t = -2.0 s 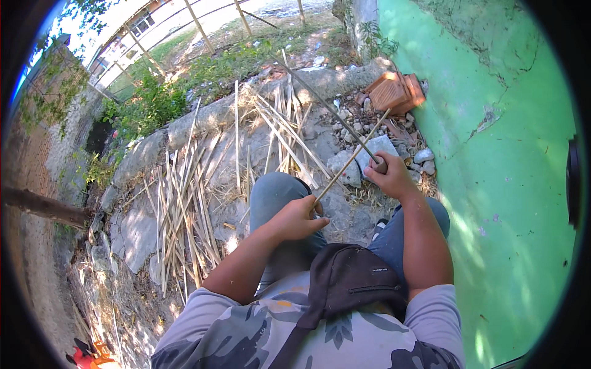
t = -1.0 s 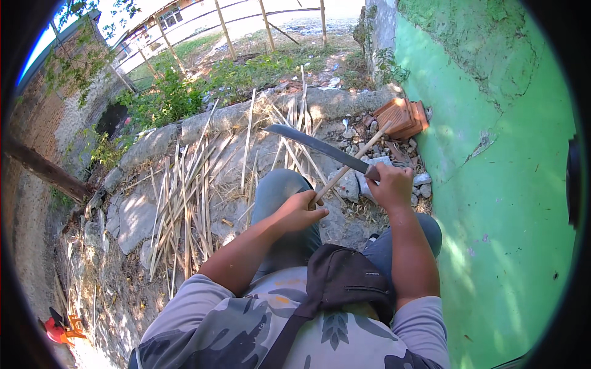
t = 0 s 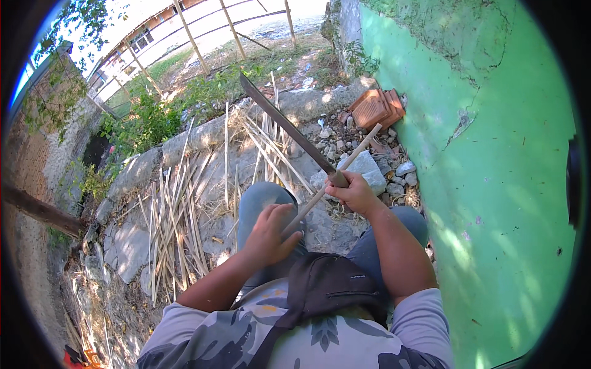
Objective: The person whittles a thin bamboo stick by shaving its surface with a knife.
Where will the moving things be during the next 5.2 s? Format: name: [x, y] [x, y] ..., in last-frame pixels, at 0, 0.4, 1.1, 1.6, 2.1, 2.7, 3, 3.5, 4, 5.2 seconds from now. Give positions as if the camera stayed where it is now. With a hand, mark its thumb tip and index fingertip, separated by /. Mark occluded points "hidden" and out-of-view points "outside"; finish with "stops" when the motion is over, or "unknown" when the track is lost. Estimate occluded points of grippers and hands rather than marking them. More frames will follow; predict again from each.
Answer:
long knife with wooden handle: [294, 132] [292, 127] [280, 175] [280, 187] [274, 192] [279, 191] [284, 172] [282, 169] [274, 188] [275, 188]
thin bamboo stick: [320, 194] [310, 200] [299, 187] [303, 198] [301, 197] [304, 196] [302, 195] stops
left hand: [298, 237]/[287, 207] [238, 284]/[228, 279] [242, 273]/[242, 279] stops
right hand: [326, 189]/[327, 185] [327, 185]/[329, 182] [334, 196]/[339, 188] [334, 203]/[337, 196] [334, 205]/[335, 199] [334, 204]/[336, 198] [336, 199]/[338, 193] [333, 200]/[336, 194] stops

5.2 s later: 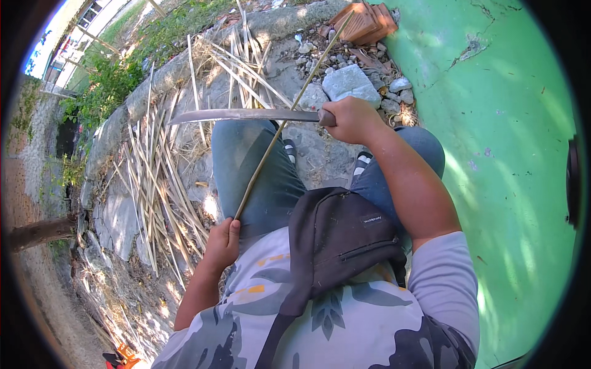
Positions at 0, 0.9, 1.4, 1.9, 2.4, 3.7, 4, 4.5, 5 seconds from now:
long knife with wooden handle: [257, 113] [274, 90] [268, 87] [267, 90] hidden [292, 63] [275, 96] stops
thin bamboo stick: [289, 113] [296, 114] [293, 113] [295, 116] [298, 118] [301, 112] stops
right hand: [333, 124]/[330, 117] [338, 116]/[337, 111] [334, 117]/[333, 113] [338, 113]/[336, 107] unknown

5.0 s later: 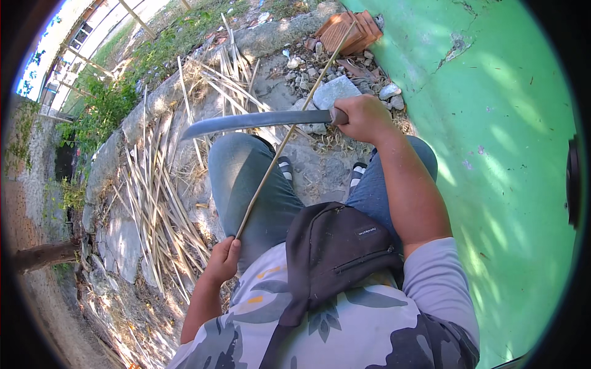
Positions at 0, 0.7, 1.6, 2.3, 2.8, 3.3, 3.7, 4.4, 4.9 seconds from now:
long knife with wooden handle: [267, 118] [276, 114] [321, 41] [305, 44] [333, 40] [337, 29] [326, 36] [282, 64] [266, 96]
right hand: [341, 117]/[343, 111] [350, 110]/[351, 104] [358, 94]/[359, 89] [350, 99]/[354, 95] [367, 93]/[373, 88] [362, 88]/[366, 85] [355, 92]/[361, 89] [336, 108]/[339, 105] [330, 127]/[332, 122]

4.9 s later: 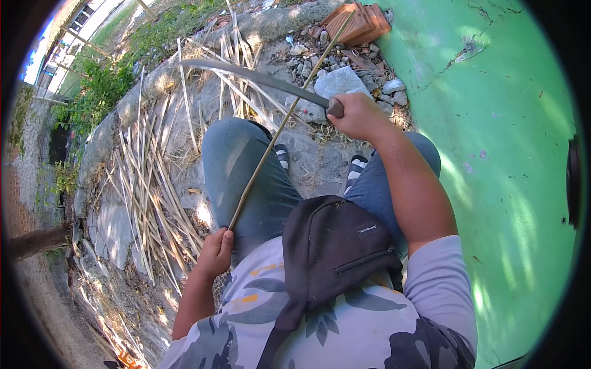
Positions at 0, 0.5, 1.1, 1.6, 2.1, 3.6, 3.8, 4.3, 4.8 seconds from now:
long knife with wooden handle: [266, 80] [250, 112] [264, 101] [264, 78] [329, 34] [247, 102] [256, 92] [261, 85] [243, 115]
thin bamboo stick: [287, 117] [286, 121] [287, 126] [287, 120] [297, 121] [282, 129] [284, 135] [287, 136] [282, 138]
left hand: [230, 232]/[228, 245] [231, 233]/[228, 245] [233, 233]/[229, 244] [232, 233]/[228, 244] [236, 237]/[229, 245] [277, 141]/[282, 154] [284, 140]/[288, 153] [287, 145]/[289, 156] [294, 161]/[285, 155]
right hand: [331, 117]/[334, 112] [324, 131]/[325, 124] [331, 127]/[332, 122] [332, 119]/[334, 113] [327, 102]/[319, 94] [321, 127]/[324, 120] [324, 122]/[325, 115] [324, 120]/[325, 115] [320, 127]/[319, 119]

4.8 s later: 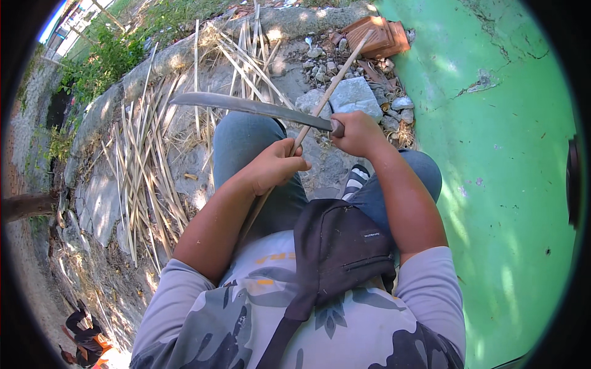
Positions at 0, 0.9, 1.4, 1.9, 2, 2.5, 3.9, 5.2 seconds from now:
long knife with wooden handle: [261, 108] [267, 97] [265, 99] [268, 99] [270, 101] [288, 78] [295, 72] [285, 87]
right hand: [334, 133]/[334, 125] [332, 135]/[333, 130] [331, 136]/[330, 127] [334, 135]/[337, 130] [338, 132]/[340, 127] [343, 128]/[346, 125] [346, 124]/[351, 120] [350, 121]/[355, 117]

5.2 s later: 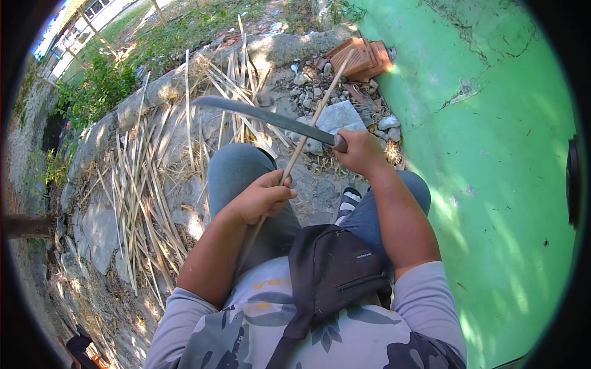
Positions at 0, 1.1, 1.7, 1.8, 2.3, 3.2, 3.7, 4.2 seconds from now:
long knife with wooden handle: [272, 118] [300, 82] [288, 91] [285, 95] [285, 93] [274, 110] [284, 107] [310, 90]
thin bamboo stick: [292, 163] [298, 154] [300, 156] [299, 156] [305, 153] [294, 147] [297, 153] [299, 156]
left hand: [295, 196]/[287, 185] [292, 189]/[286, 186] [295, 185]/[290, 186] [294, 183]/[290, 187] [287, 169]/[297, 181] [278, 164]/[286, 179] [283, 171]/[285, 186] [285, 173]/[283, 187]
right hand: [338, 147]/[342, 142] [346, 135]/[353, 130] [341, 138]/[350, 134] [340, 139]/[349, 135] [341, 137]/[351, 132] [346, 140]/[350, 134] [352, 137]/[356, 130] [361, 132]/[363, 127]

